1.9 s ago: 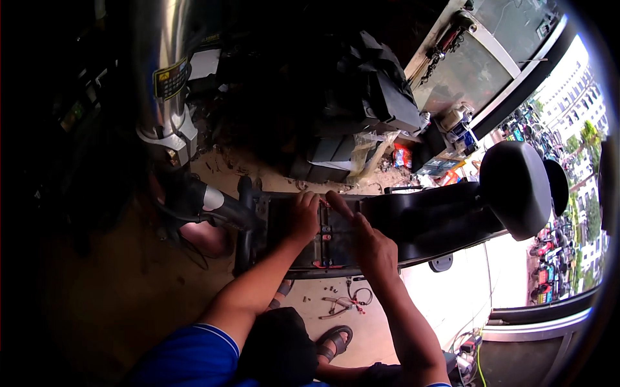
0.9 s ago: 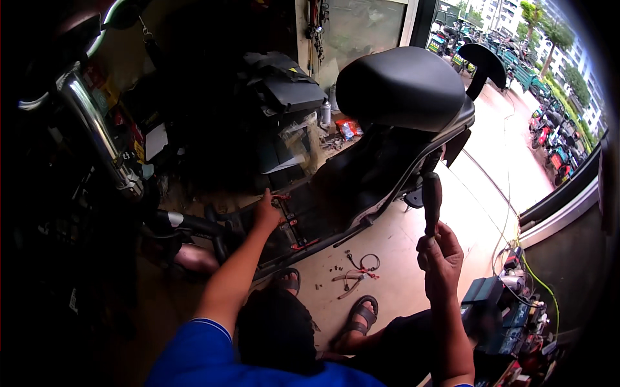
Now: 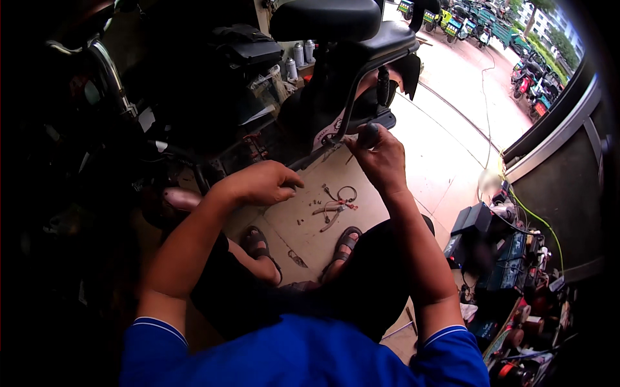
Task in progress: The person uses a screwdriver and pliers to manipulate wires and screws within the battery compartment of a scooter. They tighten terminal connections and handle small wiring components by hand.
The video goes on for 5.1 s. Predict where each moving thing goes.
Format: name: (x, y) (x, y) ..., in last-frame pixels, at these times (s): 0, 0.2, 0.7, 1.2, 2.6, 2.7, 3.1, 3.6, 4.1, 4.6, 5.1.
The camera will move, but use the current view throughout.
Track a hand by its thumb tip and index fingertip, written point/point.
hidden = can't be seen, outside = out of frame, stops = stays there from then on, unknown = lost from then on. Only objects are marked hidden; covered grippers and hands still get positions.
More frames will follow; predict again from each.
screwdriver with red handle and yellow collar: (360, 140) (370, 145) (374, 149) (368, 139) (352, 127) (348, 123) (333, 111) (298, 128) (282, 130) stops
short red jumper wire with ring terminals: (346, 203) (346, 203) (346, 203) (346, 203) (315, 185) (304, 171) (241, 123) (234, 142) stops
left hand: (290, 193)/(300, 184) (304, 209)/(307, 205) (307, 215)/(306, 210) (311, 212)/(311, 210) (324, 181)/(316, 190) (312, 160)/(307, 177) (236, 137)/(243, 127) (222, 144)/(233, 146) (227, 144)/(236, 138) (235, 143)/(243, 137) (231, 141)/(241, 134)
right hand: (349, 140)/(362, 137) (357, 146)/(371, 138) (365, 156)/(376, 139) (359, 148)/(370, 132) (363, 112)/(378, 98) (372, 101)/(383, 97) (373, 99)/(365, 106) (336, 113)/(329, 119) (318, 119)/(317, 119) (323, 120)/(321, 118) (317, 124)/(320, 119)

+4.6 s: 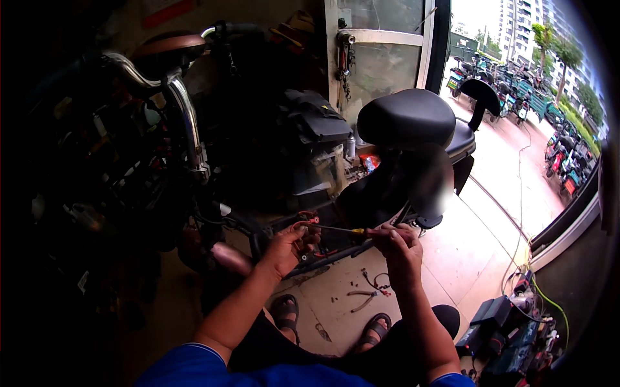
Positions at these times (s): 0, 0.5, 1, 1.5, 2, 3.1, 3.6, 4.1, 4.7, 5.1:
screwdriver with red handle and yellow collar: (359, 231) (356, 233) (351, 232) (357, 236) (365, 227) (366, 227) (358, 230) (349, 235) (343, 240) (340, 247)
short red jumper wire with ring terminals: (306, 223) (305, 224) (301, 223) (302, 224) (296, 221) (298, 225) (292, 225) (297, 225) (305, 230) (316, 255)
small terminal screw: (310, 225) (308, 225) (306, 225) (314, 220) (319, 205) (320, 206) (310, 212) (299, 220) (305, 226) hidden
left hand: (303, 228)/(311, 222) (300, 226)/(311, 220) (299, 224)/(309, 220) (305, 218)/(315, 215) (288, 221)/(303, 227) (300, 225)/(312, 222) (297, 224)/(309, 225) (301, 228)/(307, 227) (308, 235)/(312, 236) (316, 254)/(315, 259)
right hand: (395, 231)/(392, 226) (390, 235)/(392, 227) (383, 237)/(389, 227) (381, 245)/(382, 239) (392, 241)/(395, 230) (393, 241)/(390, 229) (387, 242)/(392, 231) (378, 246)/(386, 236) (362, 259)/(373, 246) (347, 253)/(349, 244)

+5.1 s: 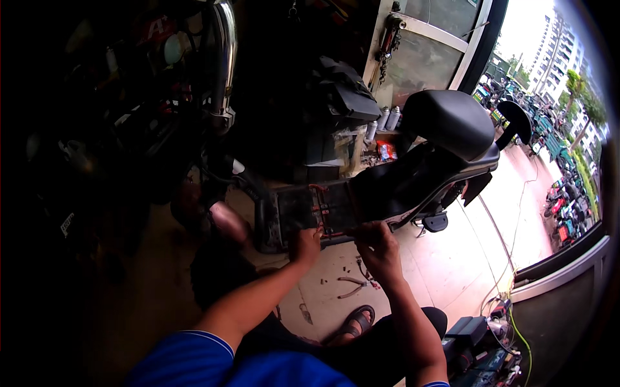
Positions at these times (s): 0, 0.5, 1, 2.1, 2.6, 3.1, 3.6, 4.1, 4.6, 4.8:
screwdriver with red handle and yellow collar: (354, 232) (336, 202) (331, 201) (326, 188) (325, 183) (320, 181) (315, 180) stops
short red jumper wire with ring terminals: (319, 233) (314, 213) (316, 214) (312, 214) (313, 212) hidden hidden hidden hidden hidden
left hand: (318, 232)/(316, 237) (313, 215)/(311, 215) (311, 220)/(310, 217) (307, 215)/(306, 212) (310, 208)/(309, 207) (311, 209)/(312, 208) (312, 213)/(316, 212) (311, 216)/(318, 204) (312, 214)/(318, 202) (312, 211)/(317, 201)
right hand: (359, 240)/(364, 231) (339, 202)/(346, 198) (335, 202)/(337, 197) (327, 194)/(332, 183) (325, 190)/(330, 183) (321, 193)/(325, 183) (318, 192)/(323, 174) (314, 192)/(318, 176) (319, 189)/(319, 177) (319, 189)/(320, 177)

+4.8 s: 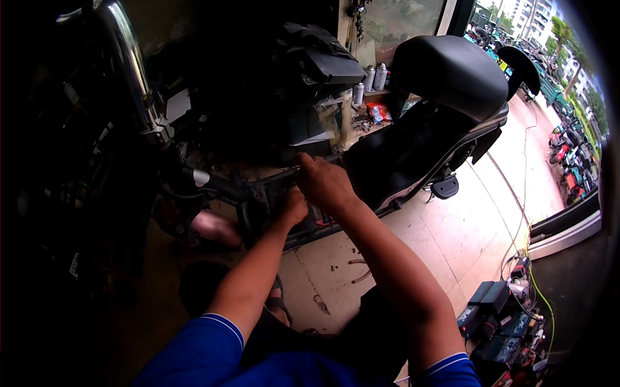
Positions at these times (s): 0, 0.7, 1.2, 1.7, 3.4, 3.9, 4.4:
left hand: (307, 196)/(311, 184) (308, 196)/(310, 181) (311, 193)/(311, 179) (315, 192)/(311, 177) (322, 192)/(320, 178) (321, 190)/(319, 178) (314, 192)/(313, 178)

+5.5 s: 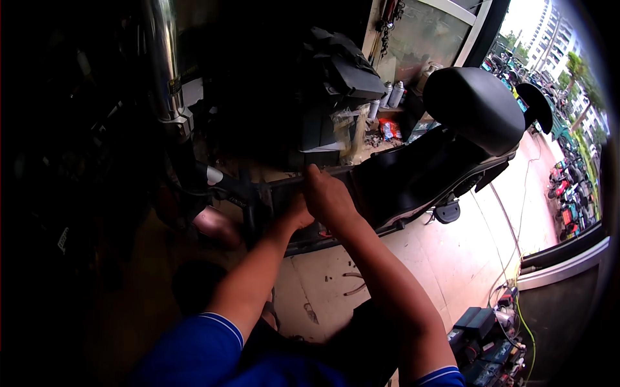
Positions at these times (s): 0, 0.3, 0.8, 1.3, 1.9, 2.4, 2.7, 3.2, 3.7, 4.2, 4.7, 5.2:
screwdriver with red handle and yellow collar: (308, 173) (302, 180) (295, 184) (309, 187) (308, 186) (343, 188) (384, 194) (358, 204) (359, 219) (354, 218) (352, 228) (352, 206)
left hand: (325, 202)/(324, 184) (318, 212)/(320, 194) (306, 207)/(311, 189) (321, 209)/(324, 196) (323, 203)/(325, 196) (315, 195)/(315, 187) (291, 180)/(295, 166) (281, 181)/(287, 183) (277, 182)/(287, 178) (278, 180)/(290, 178) (281, 181)/(291, 178) (286, 168)/(295, 162)
right hand: (308, 186)/(313, 177) (300, 189)/(307, 180) (286, 181)/(300, 175) (295, 171)/(298, 180) (292, 184)/(306, 191) (334, 180)/(343, 184) (393, 186)/(389, 192) (410, 198)/(391, 196) (410, 228)/(402, 223) (402, 229)/(399, 223) (379, 264)/(383, 265) (390, 224)/(389, 210)

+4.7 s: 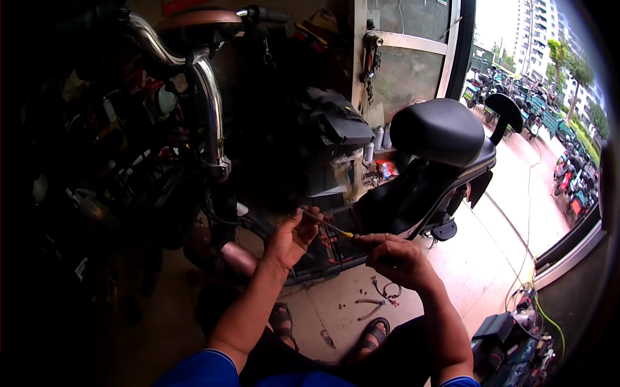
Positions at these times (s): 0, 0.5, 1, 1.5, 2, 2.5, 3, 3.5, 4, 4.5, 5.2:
screwdriver with red handle and yellow collar: (350, 235) (351, 225) (368, 211) (372, 215) (370, 217) (371, 217) (372, 216) (367, 218) (358, 232) (356, 232) (344, 225)
small terminal screw: (301, 210) (304, 199) (325, 181) (328, 189) (329, 194) (330, 194) (334, 195) (330, 200) hidden hidden hidden
left hand: (298, 211)/(306, 209) (301, 200)/(308, 197) (309, 232)/(308, 225) (316, 232)/(312, 232) (318, 225)/(318, 228) (319, 222)/(323, 220) (316, 225)/(319, 224) (321, 232)/(322, 230) (318, 233)/(319, 231) (320, 234)/(321, 231) (316, 238)/(319, 235)
right hand: (374, 261)/(376, 260) (382, 234)/(382, 225) (399, 221)/(399, 217) (402, 223)/(405, 220) (401, 224)/(403, 221) (402, 222)/(404, 219) (401, 221)/(403, 220) (394, 221)/(395, 220) (371, 232)/(374, 230) (364, 234)/(369, 231) (340, 228)/(347, 222)

